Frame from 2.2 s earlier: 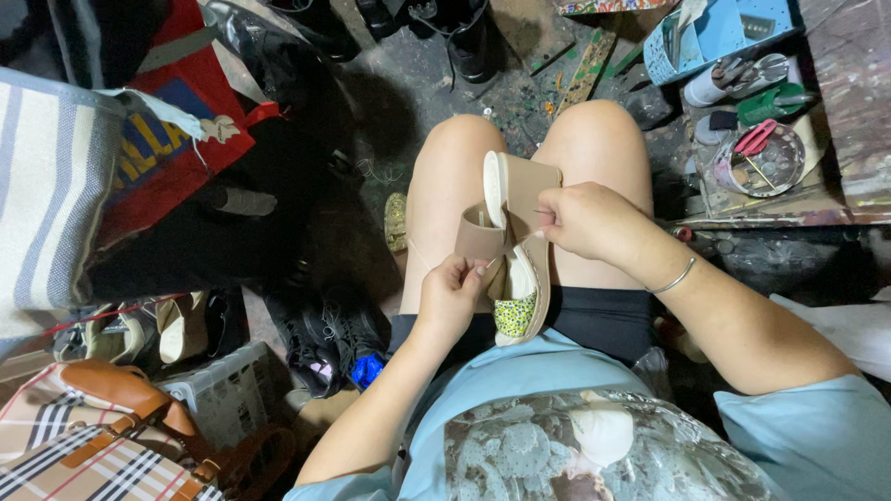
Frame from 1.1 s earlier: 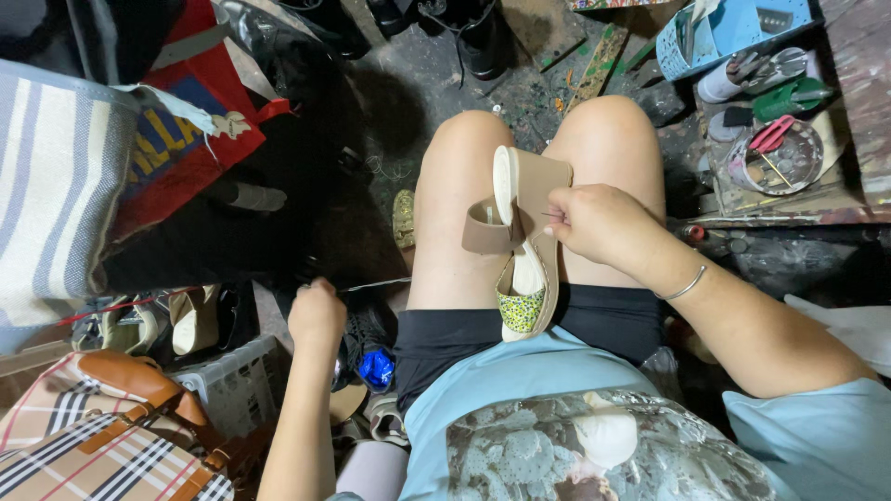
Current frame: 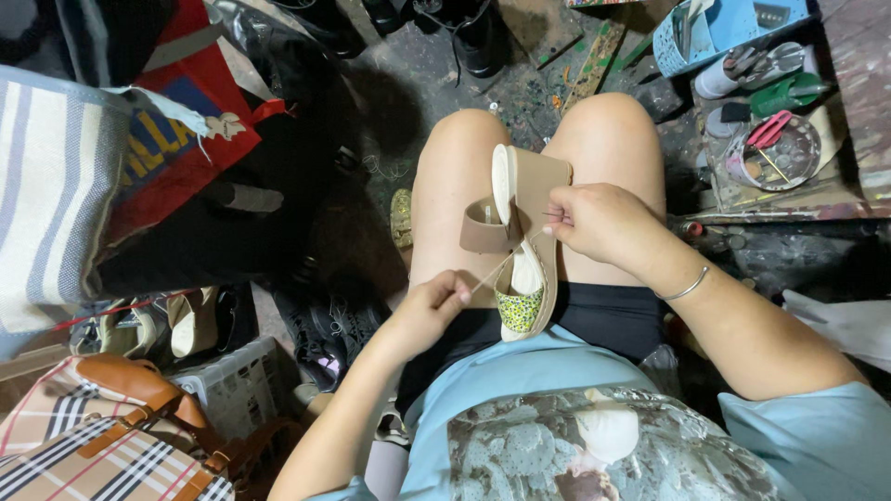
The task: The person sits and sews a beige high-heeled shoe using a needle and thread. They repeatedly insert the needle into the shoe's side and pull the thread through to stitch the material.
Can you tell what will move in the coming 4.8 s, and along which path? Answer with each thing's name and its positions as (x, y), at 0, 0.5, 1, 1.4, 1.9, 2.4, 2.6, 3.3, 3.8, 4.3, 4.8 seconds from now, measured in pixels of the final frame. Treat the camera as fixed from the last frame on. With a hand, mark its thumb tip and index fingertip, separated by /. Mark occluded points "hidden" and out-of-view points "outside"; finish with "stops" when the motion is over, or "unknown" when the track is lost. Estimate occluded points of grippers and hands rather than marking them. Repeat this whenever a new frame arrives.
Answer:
wooden-handled sewing awl: (557, 214) hidden hidden hidden hidden hidden hidden (575, 232) (549, 233) (548, 236) hidden
white sewing thread: (490, 274) (456, 260) (508, 247) (513, 245) (477, 247) (506, 246) (510, 249) (525, 244) (515, 246) (523, 243) (512, 243)
left hand: (466, 295)/(460, 299) (421, 270)/(412, 274) (435, 267)/(430, 265) (416, 259)/(408, 264) (345, 266)/(339, 270) (356, 271)/(353, 271) (354, 275)/(354, 267) (508, 279)/(507, 279) (507, 248)/(510, 247) (508, 249)/(513, 245) (504, 246)/(514, 253)
right hand: (549, 229)/(560, 220) (553, 230)/(565, 216) (588, 228)/(589, 226) (605, 220)/(606, 218) (604, 222)/(606, 217) (675, 218)/(672, 208) (742, 204)/(752, 168) (582, 226)/(570, 198) (599, 235)/(545, 234) (596, 229)/(529, 234) (572, 228)/(523, 235)

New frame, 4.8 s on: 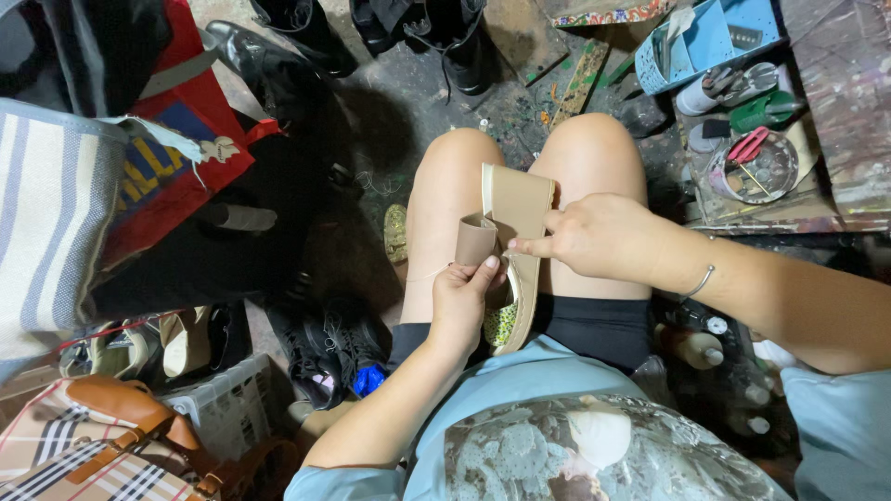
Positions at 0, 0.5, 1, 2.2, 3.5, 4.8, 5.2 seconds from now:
white sewing thread: (501, 256) (500, 255) (499, 260) (457, 274) (500, 263) (425, 269) (448, 283)
left hand: (494, 259)/(504, 266) (492, 257)/(503, 265) (493, 261)/(500, 268) (437, 281)/(430, 272) (504, 277)/(491, 268) (373, 281)/(368, 287) (394, 282)/(390, 281)
right hand: (559, 241)/(511, 248) (549, 248)/(515, 247) (540, 251)/(522, 251) (538, 253)/(530, 248) stops

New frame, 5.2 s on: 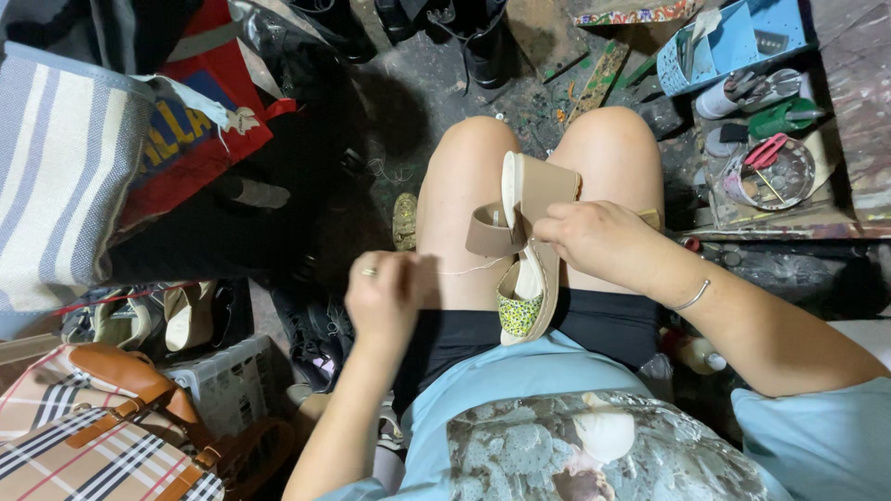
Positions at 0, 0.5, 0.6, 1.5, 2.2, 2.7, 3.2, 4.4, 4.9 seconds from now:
wooden-handled sewing awl: (635, 223) (637, 223) (638, 222) (635, 219) (628, 203) (636, 216) (647, 226) (642, 225) (643, 213)
white sewing thread: (466, 269) (519, 256) (520, 255) (521, 256) (517, 261) (528, 257) stops
left hand: (412, 264)/(409, 262) (509, 271)/(507, 261) (507, 272)/(506, 265) (509, 255)/(513, 258) (507, 257)/(512, 253) (521, 264)/(518, 260) (514, 266)/(514, 263) (516, 265)/(520, 273) (518, 263)/(522, 269)

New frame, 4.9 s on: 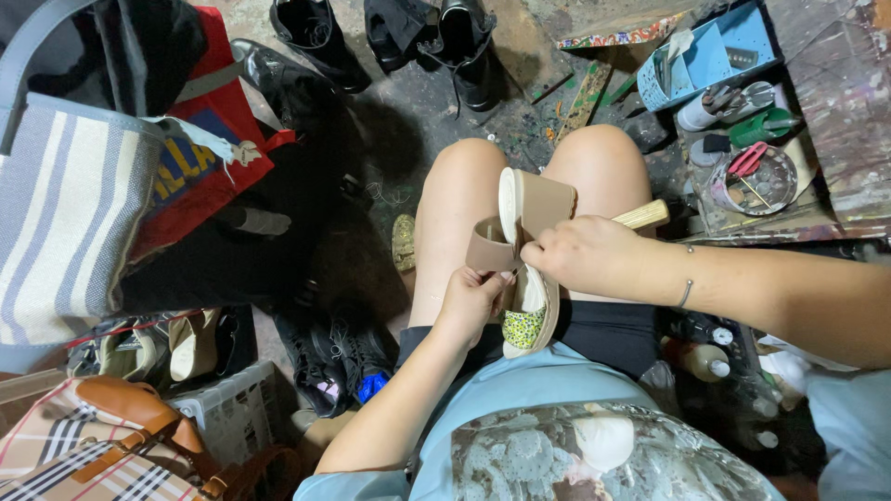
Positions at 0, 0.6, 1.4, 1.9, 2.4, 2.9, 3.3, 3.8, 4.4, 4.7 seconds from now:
beige wedge sandal: (523, 253) (522, 252) (526, 245) (527, 246) (522, 240) (532, 248) (529, 245) (524, 243) (533, 252) (544, 255)
wooden-handled sewing awl: (624, 223) (635, 222) (642, 218) (649, 220) (627, 232) (634, 231) (669, 233) (620, 232) hidden hidden
white sewing thread: (515, 273) (515, 270) (525, 259) (539, 255) (532, 253) (537, 251) (543, 249) (529, 258) (543, 245) (567, 260)
left hand: (509, 276)/(512, 282) (508, 270)/(512, 276) (510, 270)/(518, 264) (506, 249)/(516, 255) (484, 234)/(512, 254) (483, 230)/(516, 261) (470, 222)/(502, 250) (479, 236)/(500, 258) (531, 247)/(523, 238) (514, 234)/(518, 251)
right hand: (552, 261)/(549, 257) (554, 255)/(546, 247) (560, 254)/(564, 246) (549, 270)/(568, 247) (538, 254)/(547, 247) (554, 254)/(559, 243) (563, 248)/(561, 232) (536, 260)/(551, 254) (549, 256)/(557, 246) (574, 268)/(577, 255)

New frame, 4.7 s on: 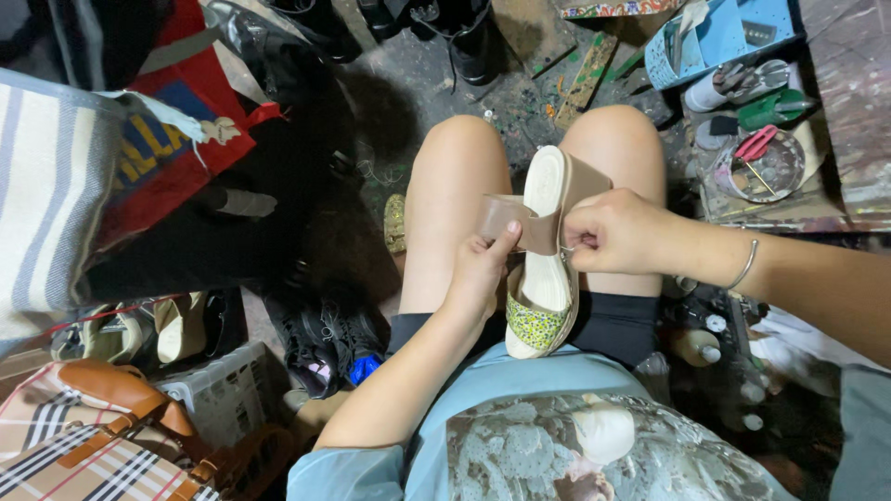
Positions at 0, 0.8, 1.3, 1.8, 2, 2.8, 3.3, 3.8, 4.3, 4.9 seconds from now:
beige wedge sandal: (544, 242) (544, 231) (534, 233) (533, 233) (536, 234) (533, 233) (531, 235) (533, 236) (532, 234) (521, 238)
wooden-handled sewing awl: hidden hidden (674, 221) hidden hidden hidden (650, 223) (792, 146) (678, 208) (623, 195)
white sewing thread: (568, 249) (562, 241) (545, 238) (535, 237) (541, 236) (545, 232) (541, 248) (587, 202) (555, 233) (442, 273)
left hand: (513, 221)/(517, 238) (546, 259)/(533, 257) (505, 259)/(509, 250) (511, 251)/(513, 250) (508, 248)/(507, 251) (512, 255)/(516, 251) (496, 264)/(496, 260) (500, 267)/(498, 265) (500, 264)/(499, 259) (411, 293)/(409, 295)
right hand: (575, 258)/(579, 244) (589, 249)/(590, 243) (568, 244)/(560, 233) (545, 234)/(551, 232) (553, 232)/(557, 232) (562, 218)/(559, 204) (554, 254)/(563, 248) (660, 143)/(674, 148) (585, 235)/(573, 228) (539, 223)/(538, 218)

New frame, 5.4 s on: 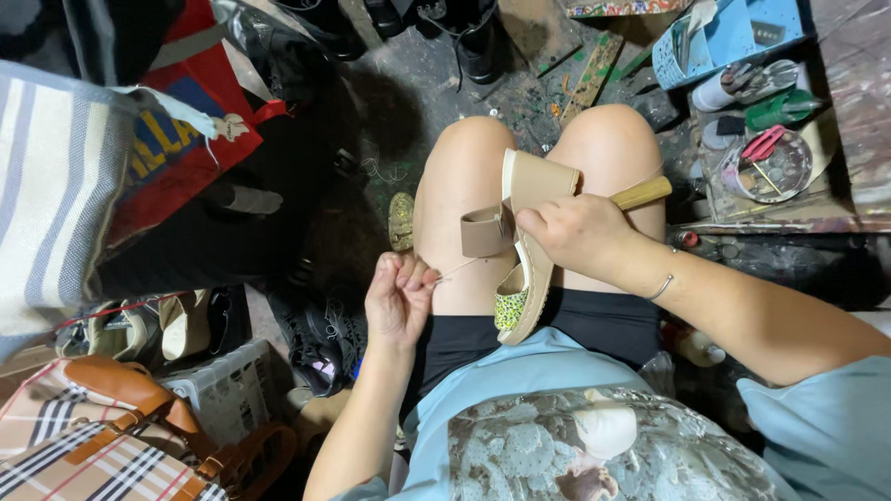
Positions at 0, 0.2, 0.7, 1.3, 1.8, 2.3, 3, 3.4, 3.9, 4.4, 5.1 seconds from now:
wooden-handled sewing awl: (622, 199) (620, 202) (621, 196) hidden hidden (559, 230) (556, 227) (550, 224) (548, 226) (538, 226) hidden
white sewing thread: (459, 269) (450, 270) (448, 266) (557, 234) (588, 216) (591, 201) (591, 201) (591, 201) (591, 201) hidden hidden
left hand: (383, 254)/(392, 265) (378, 258)/(385, 270) (389, 253)/(395, 264) (325, 264)/(316, 258) (508, 228)/(500, 209) (507, 228)/(503, 213) (506, 227)/(507, 216) (506, 236)/(497, 231) (515, 232)/(516, 228) (516, 230)/(516, 218) (514, 223)/(509, 215)
right hand: (536, 226)/(536, 225) (537, 229)/(534, 226) (541, 229)/(536, 228) (698, 181)/(708, 158) (650, 204)/(652, 178) (612, 244)/(565, 228) (611, 241)/(560, 227) (616, 228)/(552, 219) (608, 233)/(556, 222) (592, 227)/(545, 225) (577, 228)/(545, 227)

